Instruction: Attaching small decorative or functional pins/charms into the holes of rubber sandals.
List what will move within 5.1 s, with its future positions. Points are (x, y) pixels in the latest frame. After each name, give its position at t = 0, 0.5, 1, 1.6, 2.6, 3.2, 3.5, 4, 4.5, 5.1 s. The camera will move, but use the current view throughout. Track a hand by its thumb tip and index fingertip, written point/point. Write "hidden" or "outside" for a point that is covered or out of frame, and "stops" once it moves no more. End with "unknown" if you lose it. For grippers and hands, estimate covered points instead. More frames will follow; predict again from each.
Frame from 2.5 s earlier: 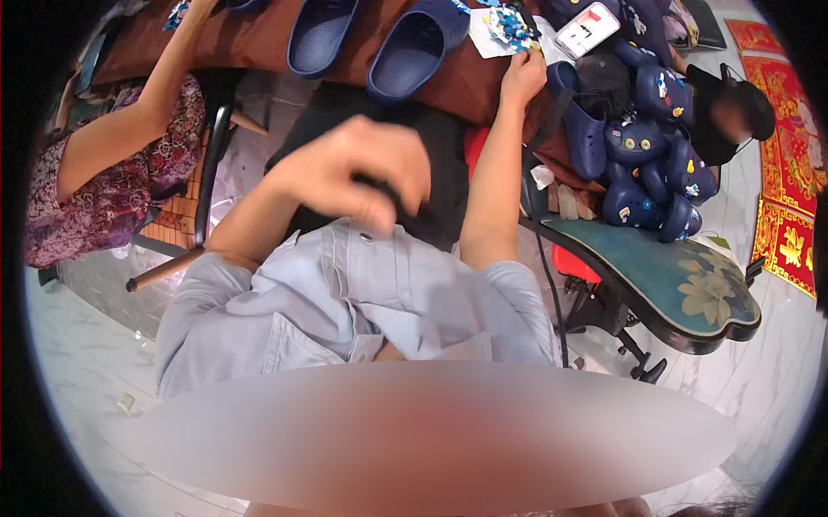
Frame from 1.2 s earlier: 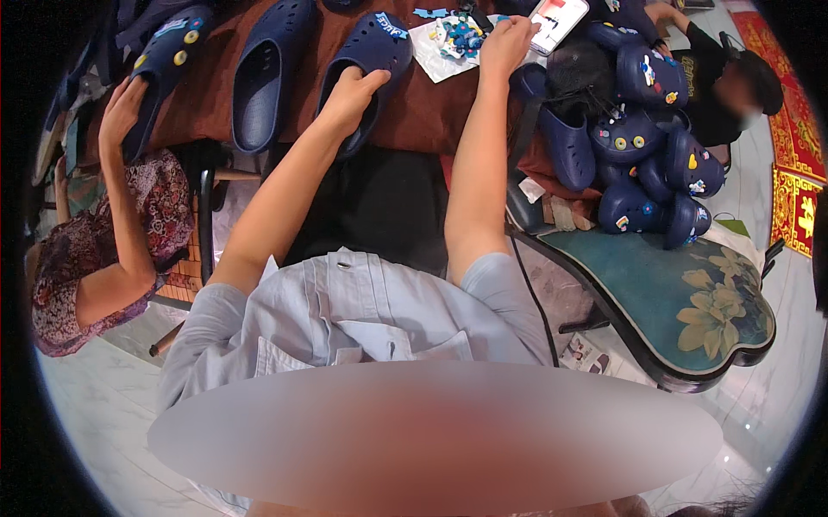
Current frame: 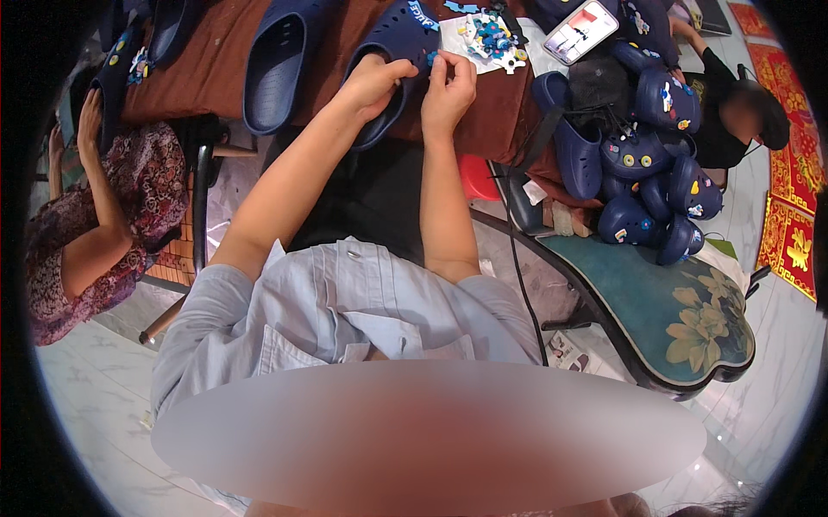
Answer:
left hand: (416, 69)/(415, 69) (409, 68)/(411, 68) (408, 68)/(413, 66) (409, 69)/(411, 71) (414, 69)/(413, 69) (414, 74)/(417, 69) (416, 74)/(416, 60) (417, 75)/(415, 62) (378, 38)/(402, 37) (382, 39)/(398, 37)
right hand: (441, 61)/(444, 58) (430, 68)/(440, 54) (444, 64)/(450, 58) (423, 62)/(430, 48) (428, 74)/(428, 52) (432, 73)/(433, 53) (481, 66)/(482, 55) (498, 63)/(504, 56) (493, 60)/(497, 51) (471, 56)/(479, 46)

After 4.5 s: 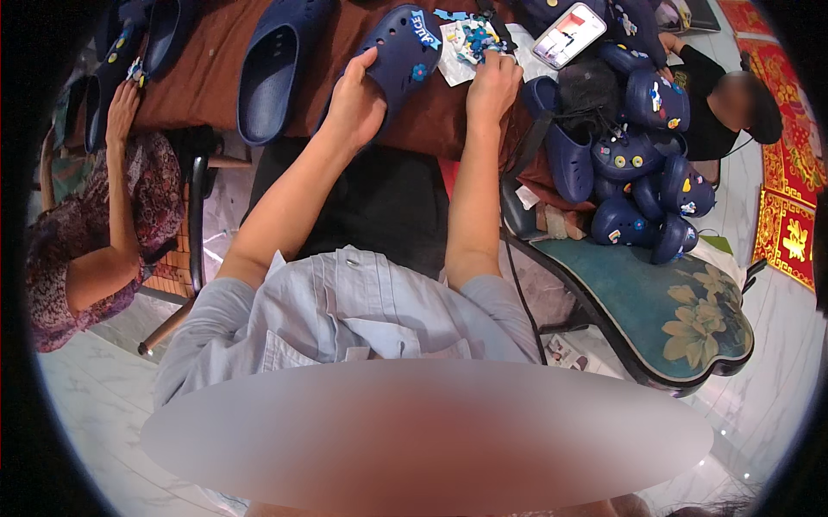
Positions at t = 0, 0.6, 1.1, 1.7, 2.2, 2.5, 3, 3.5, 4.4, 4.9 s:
navy clog with lettering charm: (383, 72) (378, 70) (374, 71) (374, 72) (374, 72) (373, 72) (366, 72) (358, 74) stops
small pale lavender charm: hidden hidden hidden hidden hidden (461, 97) (405, 38) (366, 35) hidden hidden
left hand: (371, 48)/(394, 46) (375, 48)/(390, 46) (371, 50)/(380, 49) (376, 51)/(383, 50) (375, 52)/(384, 49) (375, 54)/(384, 51) (366, 58)/(372, 60) stops
right hand: (484, 66)/(488, 57) (462, 63)/(470, 53) (470, 60)/(472, 52) (494, 64)/(497, 55) (462, 81)/(476, 78) (455, 102)/(468, 96) (407, 45)/(418, 41) (373, 44)/(375, 35) (370, 48)/(367, 38) (382, 51)/(378, 42)

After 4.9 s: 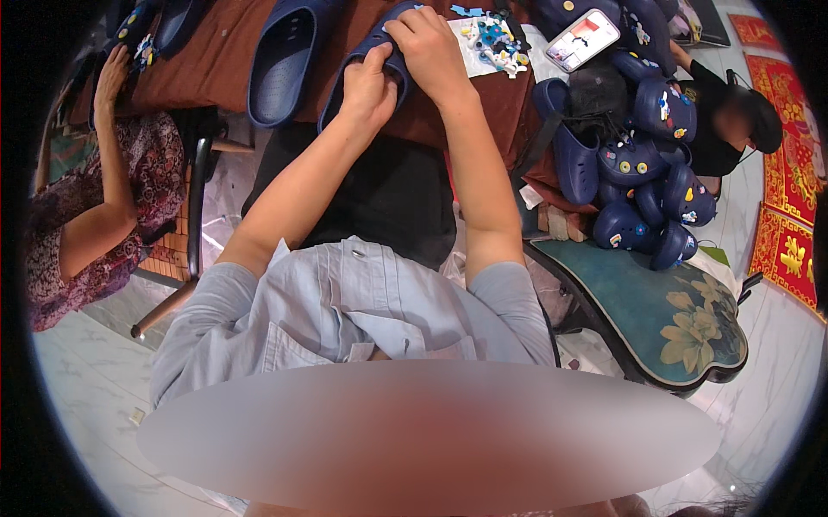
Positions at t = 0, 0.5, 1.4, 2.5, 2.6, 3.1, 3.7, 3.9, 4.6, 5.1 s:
right hand: (398, 42)/(395, 33) (395, 42)/(391, 32) (397, 41)/(392, 33) (487, 45)/(491, 39) (502, 47)/(506, 43) (525, 47)/(526, 47) (523, 48)/(524, 46) (514, 46)/(515, 40) (482, 59)/(479, 49) (490, 59)/(489, 52)

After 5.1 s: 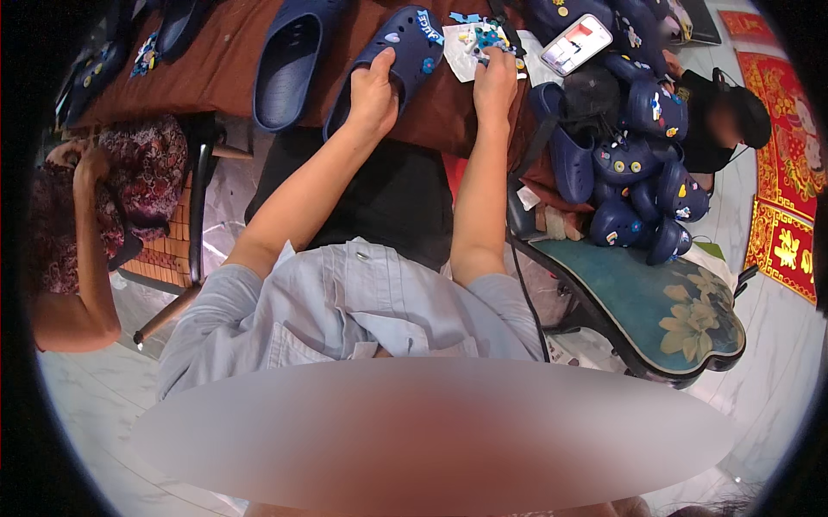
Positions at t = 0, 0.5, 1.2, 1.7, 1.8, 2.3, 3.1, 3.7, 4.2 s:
navy clog with lettering charm: (387, 70) (382, 72) (380, 71) (380, 73) (380, 74) (382, 73) (386, 72) (352, 105) (352, 105)
plain navy clog: (296, 56) (296, 56) (296, 56) (296, 56) (296, 56) (296, 56) (296, 56) (296, 56) (290, 35)
small teal charm: hidden hidden (438, 65) (415, 75) stops
left hand: (389, 50)/(399, 46) (392, 46)/(403, 47) (396, 55)/(409, 68) (407, 73)/(402, 95) (407, 72)/(402, 94) (407, 74)/(394, 90) (413, 78)/(395, 82) (324, 64)/(325, 59) (320, 12)/(323, 13)
right hand: (485, 63)/(484, 56) (491, 63)/(494, 54) (439, 73)/(447, 66) (421, 86)/(425, 80) (418, 88)/(420, 79) (414, 89)/(415, 77) (478, 77)/(477, 65) (476, 45)/(476, 43) (474, 30)/(477, 27)

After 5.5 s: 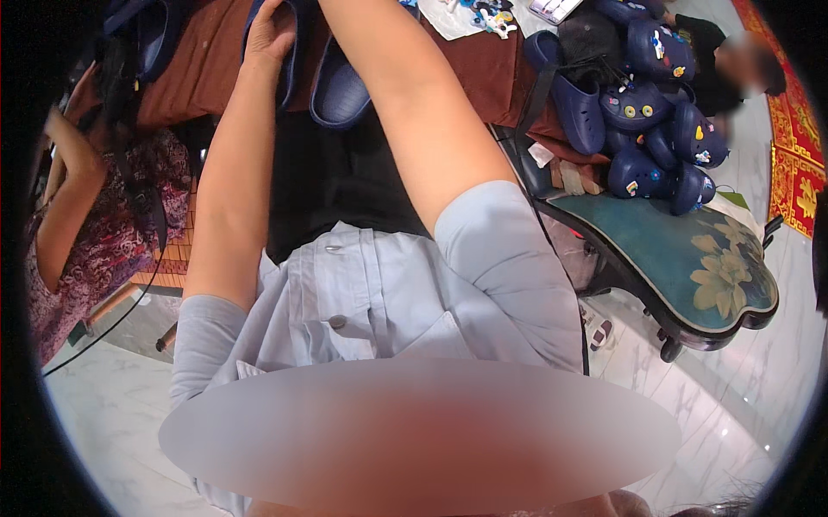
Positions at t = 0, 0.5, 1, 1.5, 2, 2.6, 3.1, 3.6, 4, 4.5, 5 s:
plain navy clog: (272, 32) (265, 40) (275, 33) (289, 26) (281, 32) (283, 33) (283, 32) (280, 33) (293, 28) (296, 30) (288, 38)
left hand: outside (278, 7)/(270, 12) outside outside outside outside outside (283, 5)/(279, 5) (293, 0)/outside (298, 3)/(294, 3) (302, 2)/outside

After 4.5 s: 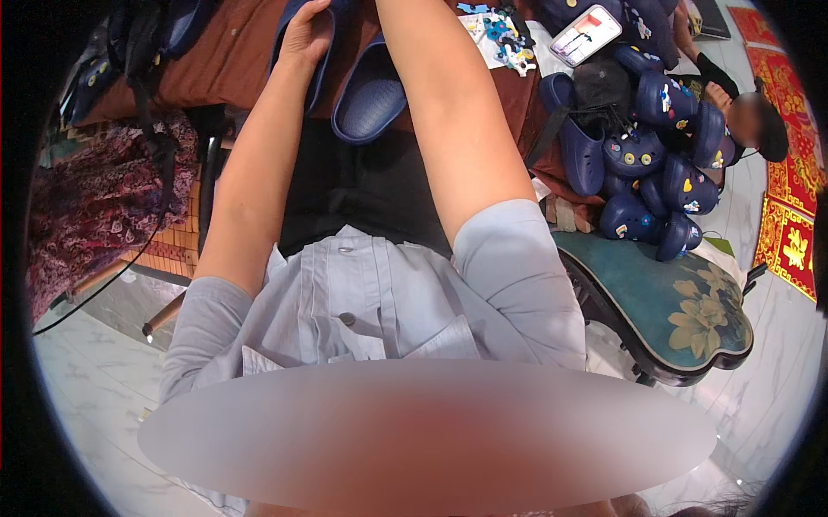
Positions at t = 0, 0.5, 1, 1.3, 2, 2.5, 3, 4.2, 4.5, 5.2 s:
plain navy clog: (309, 34) (302, 43) (316, 30) (313, 29) (324, 21) (323, 25) stops
left hand: (315, 6)/(311, 6) (321, 7)/outside (336, 5)/(331, 3) (335, 3)/outside outside (326, 5)/(330, 2) (328, 0)/outside (334, 7)/outside (337, 7)/(346, 1) (339, 11)/outside

